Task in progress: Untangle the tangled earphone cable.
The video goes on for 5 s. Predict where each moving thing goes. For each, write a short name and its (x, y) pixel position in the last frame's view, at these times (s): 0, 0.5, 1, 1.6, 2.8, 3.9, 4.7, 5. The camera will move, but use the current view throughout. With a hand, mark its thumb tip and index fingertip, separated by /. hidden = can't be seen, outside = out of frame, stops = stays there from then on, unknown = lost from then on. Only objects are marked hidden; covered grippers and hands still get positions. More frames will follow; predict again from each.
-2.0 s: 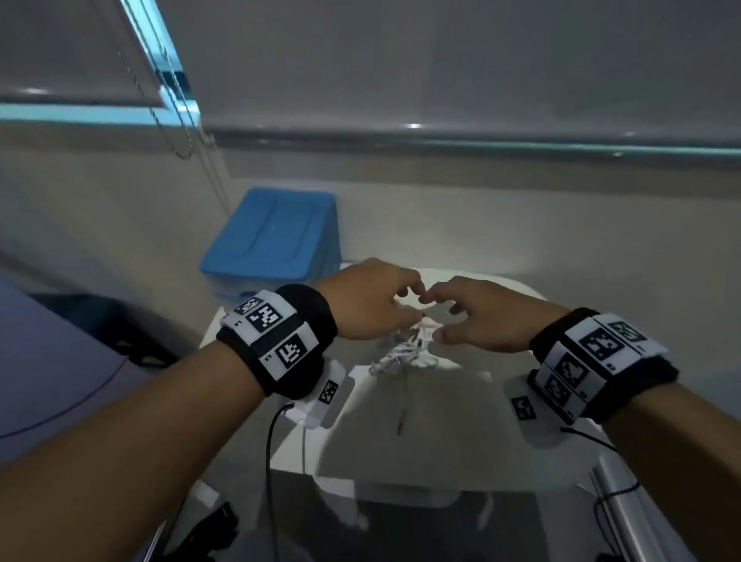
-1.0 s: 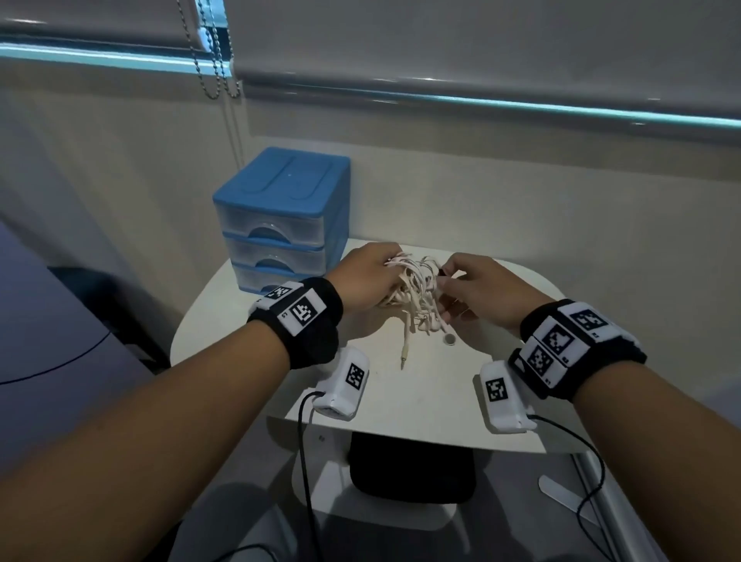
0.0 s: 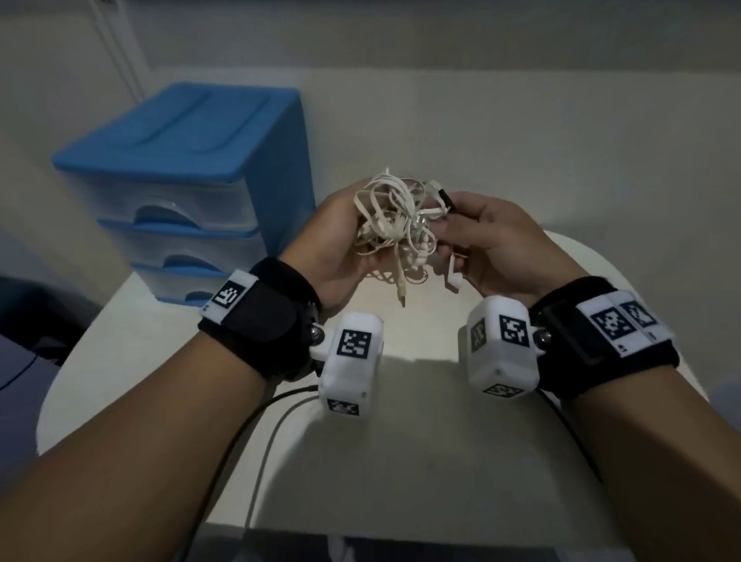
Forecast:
tangled white earphone cables: (397, 222) (416, 239) (428, 246) (424, 257) (422, 248) (424, 253) (425, 261) (425, 261)
left hand: (389, 187)/(422, 198) (413, 219)/(427, 201) (410, 257)/(431, 214) (429, 235)/(428, 228) (423, 215)/(421, 216) (417, 223)/(434, 209) (433, 236)/(433, 217) (429, 239)/(431, 221)
right hand: (433, 229)/(423, 216) (450, 230)/(453, 188) (459, 219)/(465, 176) (450, 228)/(450, 184) (457, 215)/(447, 214) (467, 213)/(472, 213) (458, 219)/(457, 209) (459, 223)/(444, 214)

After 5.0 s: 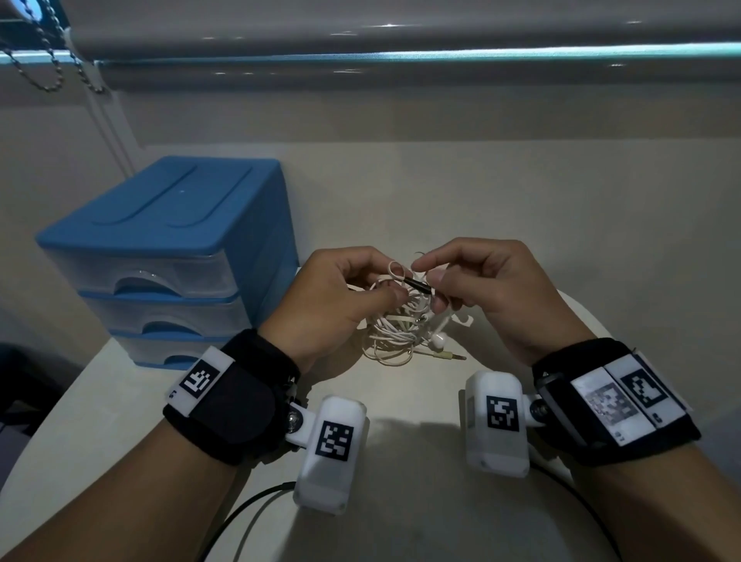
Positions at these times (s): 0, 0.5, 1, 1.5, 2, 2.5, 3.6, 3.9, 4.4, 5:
tangled white earphone cables: (402, 317) (397, 316) (395, 315) (400, 319) (396, 315) (398, 321) (419, 309) (423, 308) (417, 311) (406, 306)
left hand: (406, 294)/(407, 277) (398, 287)/(407, 267) (397, 260)/(387, 282) (397, 285)/(404, 285) (380, 255)/(391, 265) (405, 265)/(409, 271) (384, 311)/(416, 258) (410, 321)/(425, 264) (410, 307)/(406, 295) (406, 296)/(405, 283)
right hand: (433, 278)/(419, 270) (426, 290)/(423, 285) (422, 281)/(427, 273) (422, 282)/(428, 272) (439, 261)/(450, 287) (415, 286)/(411, 290) (495, 221)/(486, 230) (481, 243)/(467, 244) (461, 255)/(458, 245) (434, 275)/(422, 270)

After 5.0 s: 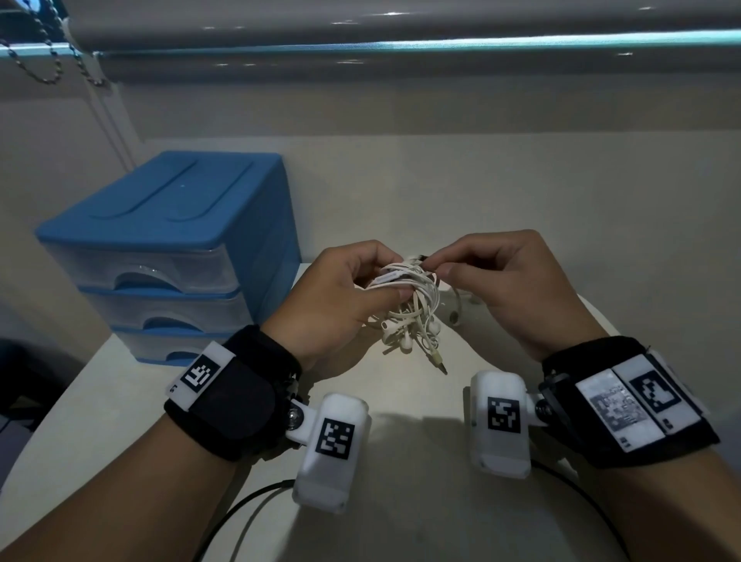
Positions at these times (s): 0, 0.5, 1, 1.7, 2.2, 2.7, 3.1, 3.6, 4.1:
tangled white earphone cables: (410, 302) (414, 309) (420, 311) (413, 309) (397, 299) (398, 305) (397, 307) (401, 300) (394, 300)
left hand: (410, 292)/(409, 280) (411, 300)/(419, 292) (409, 302)/(413, 294) (412, 291)/(409, 287) (400, 275)/(400, 251) (391, 278)/(408, 271) (385, 280)/(401, 275) (389, 276)/(401, 270) (385, 276)/(402, 267)
right hand: (439, 271)/(426, 266) (444, 271)/(436, 280) (443, 264)/(437, 278) (440, 271)/(421, 273) (406, 295)/(424, 294) (439, 271)/(469, 289) (467, 229)/(444, 242) (483, 211)/(483, 244) (420, 296)/(426, 303)

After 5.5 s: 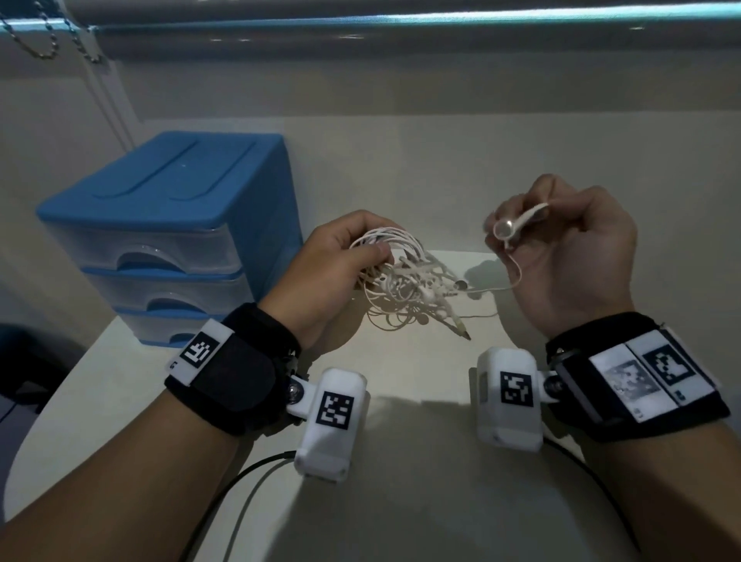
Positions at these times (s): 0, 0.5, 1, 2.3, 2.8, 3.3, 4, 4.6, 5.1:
tangled white earphone cables: (404, 278) (396, 258) (406, 265) (426, 271) (416, 295) (430, 313) (417, 312) (427, 315) (412, 293)
left hand: (385, 251)/(402, 243) (376, 235)/(390, 218) (379, 226)/(393, 220) (405, 255)/(405, 196) (407, 251)/(415, 204) (397, 275)/(425, 217) (407, 247)/(411, 244) (434, 307)/(433, 275) (402, 274)/(413, 267)
right hand: (544, 208)/(550, 223) (453, 240)/(459, 256) (435, 259)/(439, 262) (438, 265)/(453, 252) (456, 252)/(445, 231) (424, 259)/(425, 264) (408, 267)/(418, 270) (484, 190)/(477, 204) (516, 185)/(517, 183)

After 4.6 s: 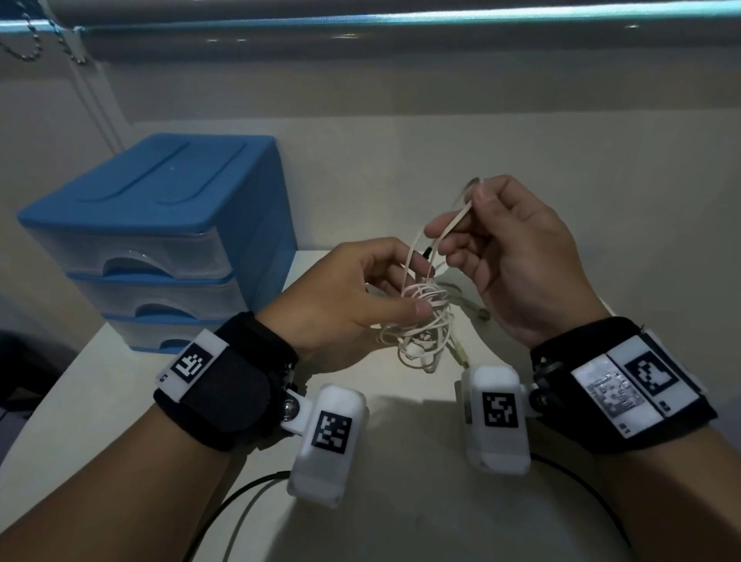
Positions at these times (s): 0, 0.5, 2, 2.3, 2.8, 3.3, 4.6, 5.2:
tangled white earphone cables: (421, 317) (407, 296) (401, 294) stops
left hand: (429, 310)/(428, 277) (397, 276)/(408, 270) (389, 269)/(407, 267) (390, 265)/(408, 265) (398, 271)/(412, 275) (388, 262)/(401, 270) (391, 253)/(406, 265) (409, 264)/(405, 257)
right hand: (478, 190)/(471, 205) (510, 185)/(512, 183) (495, 205)/(495, 179) (445, 259)/(428, 228) (448, 230)/(453, 224) (472, 223)/(476, 223) (442, 226)/(440, 233) (501, 219)/(494, 233)

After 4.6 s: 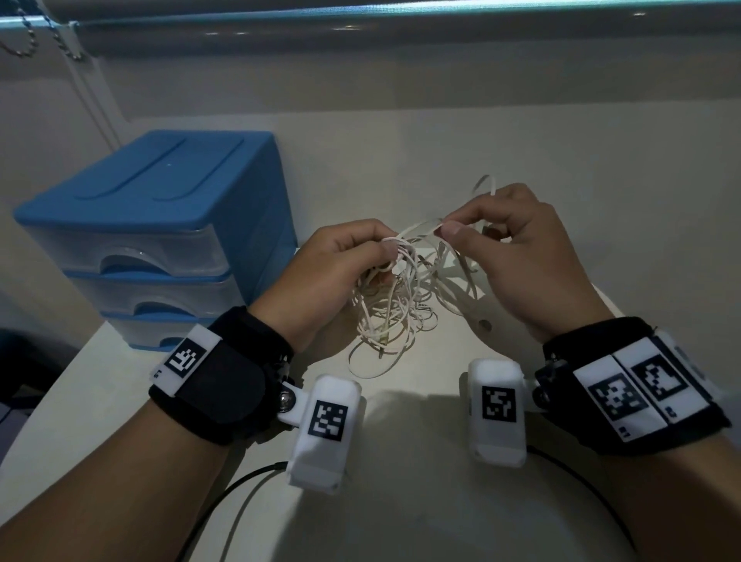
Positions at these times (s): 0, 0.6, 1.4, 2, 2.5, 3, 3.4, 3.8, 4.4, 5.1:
tangled white earphone cables: (395, 290) (396, 290) (371, 290) (386, 289) (392, 293) (384, 301) (382, 297) (385, 297) (391, 309) (388, 311)
left hand: (391, 249)/(406, 262) (409, 261)/(405, 254) (371, 230)/(380, 245) (392, 239)/(396, 257) (390, 263)/(404, 265) (385, 263)/(397, 262) (373, 250)/(388, 249) (366, 241)/(378, 230) (400, 263)/(401, 248) (394, 254)/(404, 242)
right hand: (443, 222)/(440, 229) (503, 214)/(496, 229) (571, 209)/(585, 227) (422, 251)/(424, 259) (548, 161)/(541, 187) (667, 156)/(634, 180) (564, 174)/(581, 202) (433, 255)/(417, 252) (431, 249)/(441, 244) (436, 239)/(437, 231)

